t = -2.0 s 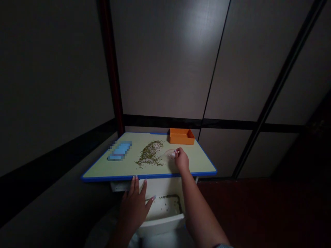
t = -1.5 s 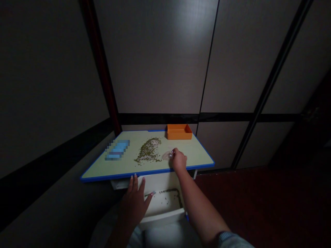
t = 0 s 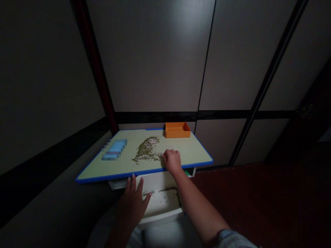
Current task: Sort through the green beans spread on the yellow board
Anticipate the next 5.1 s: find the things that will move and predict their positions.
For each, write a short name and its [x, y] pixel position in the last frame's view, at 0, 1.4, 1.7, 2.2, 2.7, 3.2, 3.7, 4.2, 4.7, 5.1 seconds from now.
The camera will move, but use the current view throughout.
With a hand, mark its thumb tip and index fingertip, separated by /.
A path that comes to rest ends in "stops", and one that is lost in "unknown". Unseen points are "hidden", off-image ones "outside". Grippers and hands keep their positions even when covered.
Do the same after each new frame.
clear plastic scraper: [162, 157] [169, 147] [164, 151] [157, 159] [162, 155] stops
right hand: [164, 155]/[164, 156] [173, 149]/[171, 147] [169, 151]/[167, 150] [161, 157]/[158, 156] [168, 154]/[166, 153] stops

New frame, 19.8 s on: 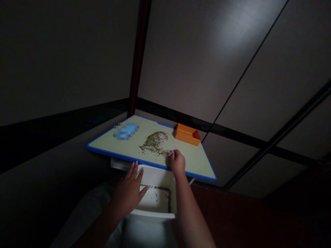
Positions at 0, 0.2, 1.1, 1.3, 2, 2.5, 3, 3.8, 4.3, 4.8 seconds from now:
right hand: [173, 152]/[170, 153] [176, 152]/[174, 153] [173, 151]/[171, 153] [174, 151]/[171, 153] [179, 152]/[176, 153] [175, 153]/[173, 153] [172, 155]/[171, 157] [169, 157]/[169, 160] [169, 155]/[170, 159] [175, 152]/[174, 155]

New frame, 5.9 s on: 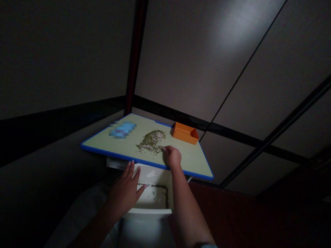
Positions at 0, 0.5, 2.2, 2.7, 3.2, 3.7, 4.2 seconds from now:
clear plastic scraper: [162, 148] [161, 152] [168, 156] [167, 155] [166, 155] stops
right hand: [166, 149]/[164, 149] [166, 153]/[163, 153] [174, 153]/[171, 153] unknown

